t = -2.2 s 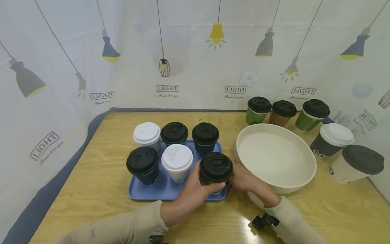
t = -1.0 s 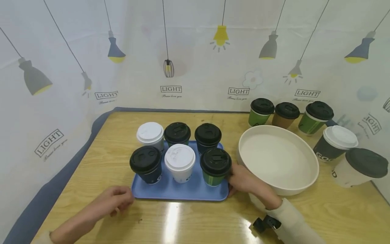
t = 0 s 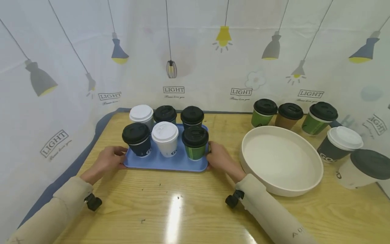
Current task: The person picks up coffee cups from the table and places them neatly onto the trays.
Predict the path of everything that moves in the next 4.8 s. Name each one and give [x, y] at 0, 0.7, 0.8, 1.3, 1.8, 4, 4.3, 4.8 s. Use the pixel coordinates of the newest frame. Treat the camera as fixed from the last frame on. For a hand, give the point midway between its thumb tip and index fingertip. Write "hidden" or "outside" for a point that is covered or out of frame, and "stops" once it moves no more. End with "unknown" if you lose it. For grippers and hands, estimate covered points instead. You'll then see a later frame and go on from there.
blue rectangular tray: [167, 152] [166, 139] [167, 139] [164, 137] stops
round white tray: [282, 160] [282, 160] [282, 160] [282, 160] [282, 160] [277, 161] [263, 162] [239, 163]
green cup with black lid: [196, 142] [192, 128] [192, 128] [190, 127] stops
left hand: [131, 153] [132, 140] [131, 140] [130, 140] [128, 147] [243, 148] [230, 149] [208, 151]
right hand: [208, 149] [204, 137] [203, 137] [202, 136] [204, 131] [301, 151] [286, 152] [269, 153]

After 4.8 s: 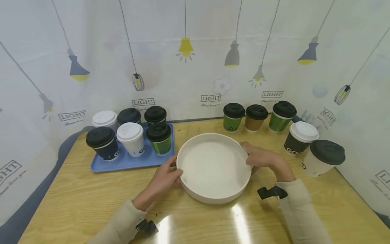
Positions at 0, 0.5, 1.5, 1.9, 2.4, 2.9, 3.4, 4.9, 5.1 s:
green cup with black lid: [233, 117] [233, 117] [233, 117] [233, 118] [235, 116] [205, 134] [191, 142] stops
right hand: [240, 153] [238, 145] [232, 111] [233, 112] [234, 112] [205, 129] [192, 137] [255, 115] [255, 114]

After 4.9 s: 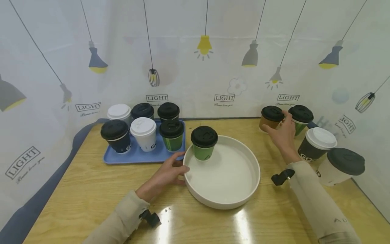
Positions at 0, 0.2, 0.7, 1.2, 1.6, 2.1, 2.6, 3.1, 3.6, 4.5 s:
brown cup with black lid: [271, 119] [271, 119] [269, 118] [266, 118] [263, 119] [251, 122] [234, 135] [228, 142] stops
right hand: [270, 117] [270, 117] [267, 113] [265, 114] [261, 113] [248, 119] [233, 131] [227, 139] [228, 139] [243, 147]

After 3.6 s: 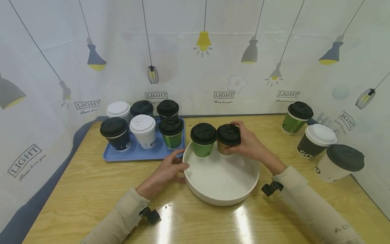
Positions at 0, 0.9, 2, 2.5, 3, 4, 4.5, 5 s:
green cup with black lid: [203, 140] [203, 140] [214, 136] [221, 135] stops
brown cup with black lid: [227, 139] [228, 139] [238, 144] [243, 149] [246, 153] stops
white cup with black lid: [339, 163] [339, 163] [339, 163] [339, 163] [339, 163] [339, 163] [339, 163] [337, 153]
right hand: [227, 136] [242, 145] [246, 149] [248, 152] [259, 143] [338, 146] [333, 150] [330, 141]

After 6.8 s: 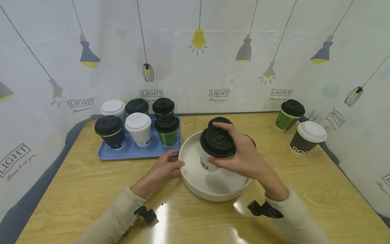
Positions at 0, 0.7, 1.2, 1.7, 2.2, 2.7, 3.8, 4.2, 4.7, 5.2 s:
white cup with black lid: [216, 148] [195, 147] [196, 141] [196, 139] [198, 135] stops
black cup with white lid: [308, 138] [308, 138] [308, 138] [308, 138] [308, 138] [308, 138] [306, 137] [304, 138] [293, 130] [281, 153]
right hand: [212, 141] [193, 140] [195, 135] [198, 137] [241, 125] [312, 116] [304, 130] [301, 130] [289, 125] [275, 146]

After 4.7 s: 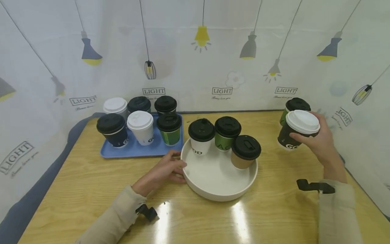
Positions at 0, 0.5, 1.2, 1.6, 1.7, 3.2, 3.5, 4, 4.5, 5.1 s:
black cup with white lid: [299, 129] [286, 154] [211, 159] [199, 161] stops
green cup with black lid: [295, 108] [295, 108] [295, 108] [295, 108] [295, 108] [295, 108] [295, 108] [295, 108] [293, 112] [291, 129]
right hand: [294, 124] [280, 146] [209, 155] [199, 157] [199, 156] [224, 165] [268, 128] [298, 109] [289, 105] [287, 120]

